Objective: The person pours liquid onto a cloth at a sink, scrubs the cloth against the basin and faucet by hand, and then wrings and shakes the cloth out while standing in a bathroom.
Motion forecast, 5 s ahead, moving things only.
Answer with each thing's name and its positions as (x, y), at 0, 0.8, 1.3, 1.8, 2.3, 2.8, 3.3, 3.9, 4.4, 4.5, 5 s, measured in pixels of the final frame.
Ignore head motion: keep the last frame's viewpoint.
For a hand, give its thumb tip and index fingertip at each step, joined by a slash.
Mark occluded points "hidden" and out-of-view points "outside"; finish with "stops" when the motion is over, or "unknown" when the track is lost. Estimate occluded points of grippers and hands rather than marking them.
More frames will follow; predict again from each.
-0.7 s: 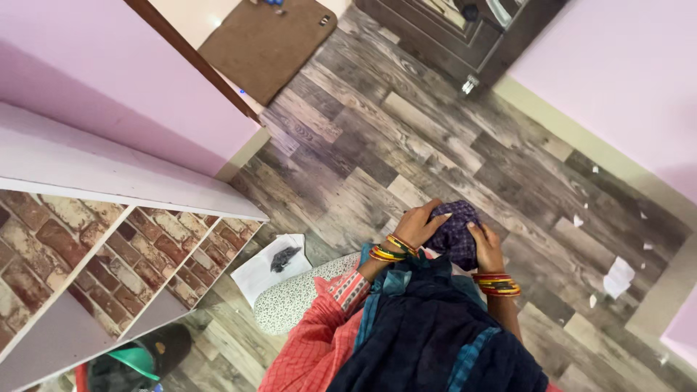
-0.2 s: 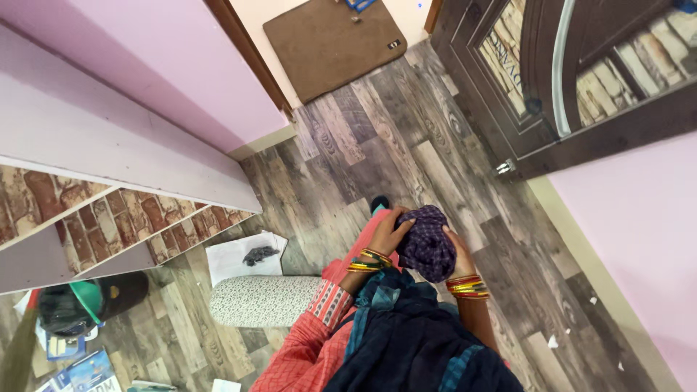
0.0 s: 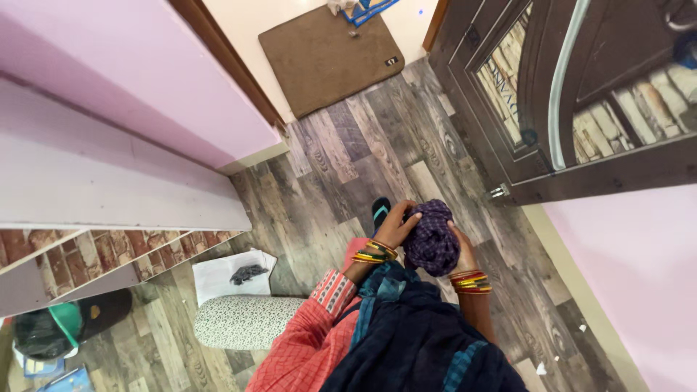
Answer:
purple checked cloth: (431, 236) (412, 46) outside outside outside outside outside outside outside outside outside
left hand: (420, 217)/(416, 208) (398, 54)/(394, 53) outside outside outside outside outside outside outside outside outside
right hand: (451, 224)/(434, 221) (420, 29)/(410, 33) outside outside outside outside outside outside outside outside outside

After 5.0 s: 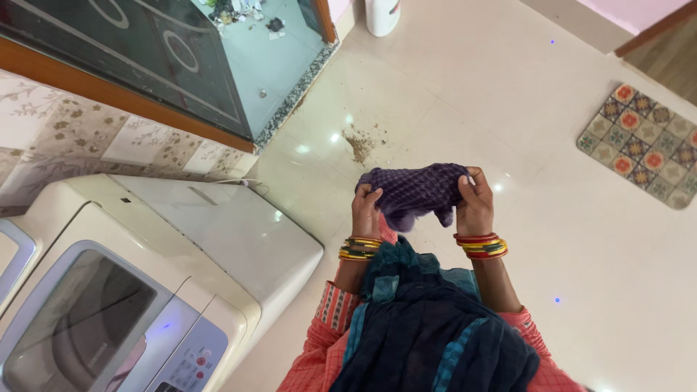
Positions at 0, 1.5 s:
purple checked cloth: (415, 192) outside
left hand: (377, 189)/(372, 189) outside
right hand: (464, 176)/(462, 174) outside

